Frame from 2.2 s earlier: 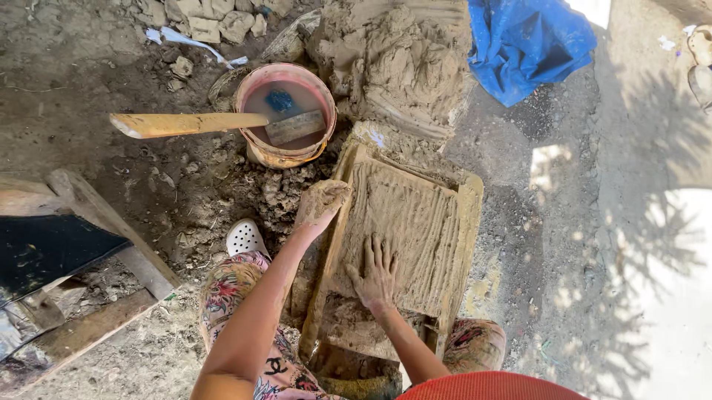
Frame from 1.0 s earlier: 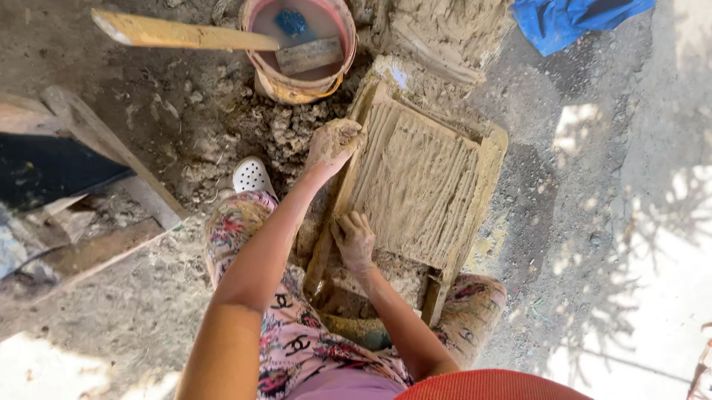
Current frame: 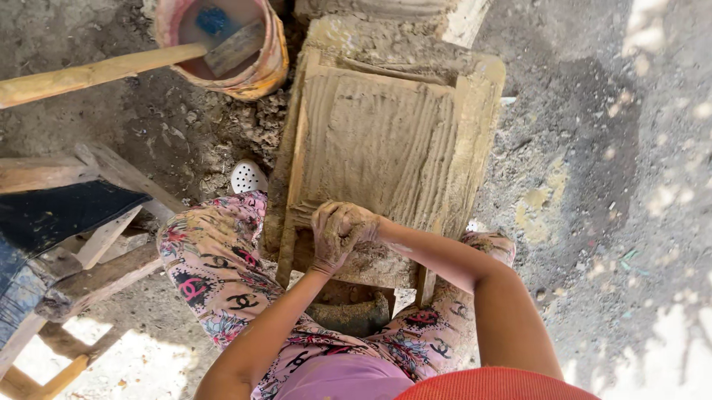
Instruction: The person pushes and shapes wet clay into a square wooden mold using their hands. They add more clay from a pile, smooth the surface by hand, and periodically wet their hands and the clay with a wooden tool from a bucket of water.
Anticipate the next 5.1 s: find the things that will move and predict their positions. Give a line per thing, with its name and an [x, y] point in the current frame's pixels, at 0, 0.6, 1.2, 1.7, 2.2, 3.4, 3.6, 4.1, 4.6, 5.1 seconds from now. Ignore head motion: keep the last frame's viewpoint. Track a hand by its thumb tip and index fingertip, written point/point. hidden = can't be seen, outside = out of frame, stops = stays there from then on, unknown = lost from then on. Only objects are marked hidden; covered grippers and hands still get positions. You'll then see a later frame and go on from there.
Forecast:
lump of wet clay: [346, 224] [444, 247] [349, 68] [368, 68] [446, 109] [401, 225] [416, 219] [387, 219] outside hidden
left hand: [362, 230]/[347, 207] [470, 264]/[465, 237] [382, 228]/[381, 181] [383, 223]/[383, 182] [385, 225]/[383, 182] [395, 200]/[396, 160] [393, 215]/[392, 179] [373, 251]/[380, 205] [256, 233]/[282, 177] [155, 207]/[209, 173]
right hand: [338, 231]/[325, 227] [432, 255]/[423, 247] [339, 81]/[335, 73] [360, 79]/[362, 70] [440, 99]/[447, 96] [401, 212]/[403, 216] [422, 198]/[397, 201] [395, 212]/[381, 196] outside [437, 26]/outside

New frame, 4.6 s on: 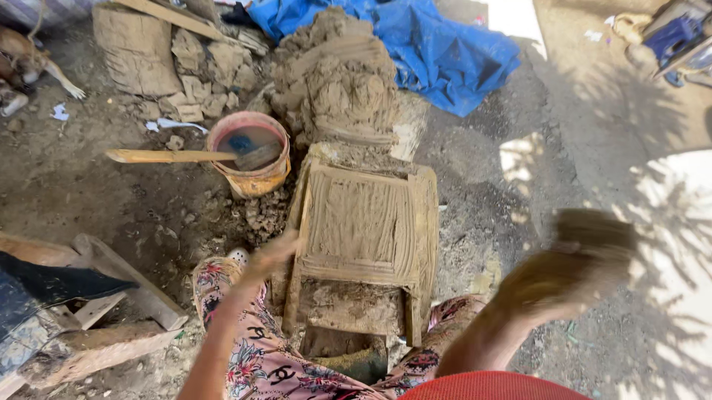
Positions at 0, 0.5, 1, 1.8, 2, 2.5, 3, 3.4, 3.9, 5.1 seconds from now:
left hand: [284, 265]/[298, 235] [192, 258]/[232, 240] [190, 260]/[233, 244] [217, 268]/[258, 239] [218, 260]/[257, 241] [190, 279]/[237, 252] [182, 285]/[239, 253] [192, 278]/[244, 254] [198, 273]/[249, 250] [193, 273]/[243, 251]
right hand: [587, 270]/[573, 252] [393, 149]/[419, 127] [372, 203]/[393, 190] [344, 242]/[367, 210] [346, 245]/[361, 216] [375, 164]/[397, 157] [333, 162]/[346, 140] [315, 185]/[325, 160] [310, 206]/[335, 183] [303, 242]/[319, 220]

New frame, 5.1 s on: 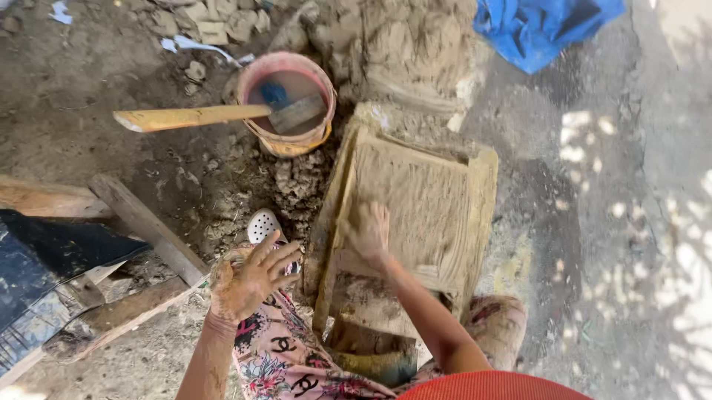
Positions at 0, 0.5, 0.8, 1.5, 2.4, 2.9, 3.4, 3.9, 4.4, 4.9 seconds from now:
left hand: [222, 266]/[275, 233] [214, 290]/[273, 235] [215, 269]/[272, 233] [228, 260]/[277, 234] [239, 242]/[282, 217] [241, 231]/[283, 212] [248, 233]/[287, 212] [291, 172]/[291, 159] [285, 116]/[272, 108] [287, 112]/[274, 114]
right hand: [339, 219]/[358, 193] [339, 180]/[346, 175] [372, 145]/[377, 142] [393, 155]/[396, 160] [634, 246]/[651, 207] [413, 117]/[449, 89] [391, 183]/[425, 165] [387, 213]/[400, 190] [278, 132]/[279, 116] [272, 96]/[283, 79]

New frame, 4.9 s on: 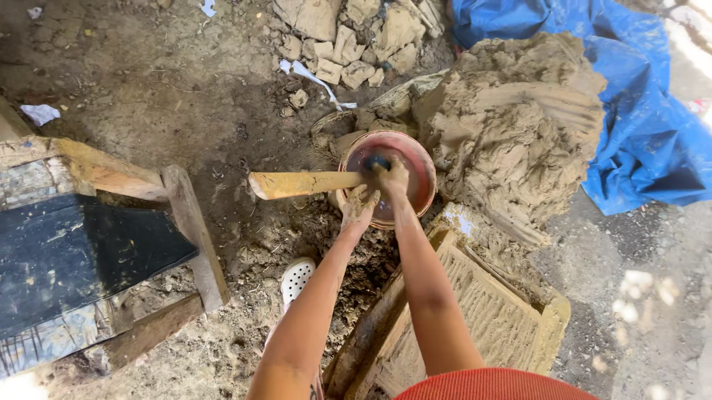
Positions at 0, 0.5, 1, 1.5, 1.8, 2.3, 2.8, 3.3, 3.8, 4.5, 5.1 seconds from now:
long wooden stick: [308, 182] [308, 182] [308, 182] [308, 182] [308, 182] [308, 182] [308, 182] [308, 182] [308, 182] [373, 162] [557, 176]
blue scrubbing sponge: [377, 163] [385, 192] [381, 199] [387, 197] [384, 196] [394, 189] [406, 181] [391, 188] [380, 181] [390, 213] [390, 213]
left hand: [381, 186]/[365, 178] [399, 185]/[381, 178] [388, 196]/[384, 193] [397, 184]/[381, 179] [383, 195]/[379, 189] [382, 190]/[393, 187] [376, 178]/[404, 184] [374, 181]/[377, 183] [336, 187]/[319, 186] [395, 184]/[386, 159] [424, 204]/[406, 168]
right hand: [371, 162]/[387, 148] [395, 187]/[414, 159] [404, 200]/[401, 164] [410, 208]/[388, 175] [389, 246]/[378, 228] [420, 196]/[403, 182] [402, 186]/[402, 169] [385, 184]/[386, 171] [380, 154]/[374, 154] [381, 159]/[368, 125] [566, 136]/[570, 131]

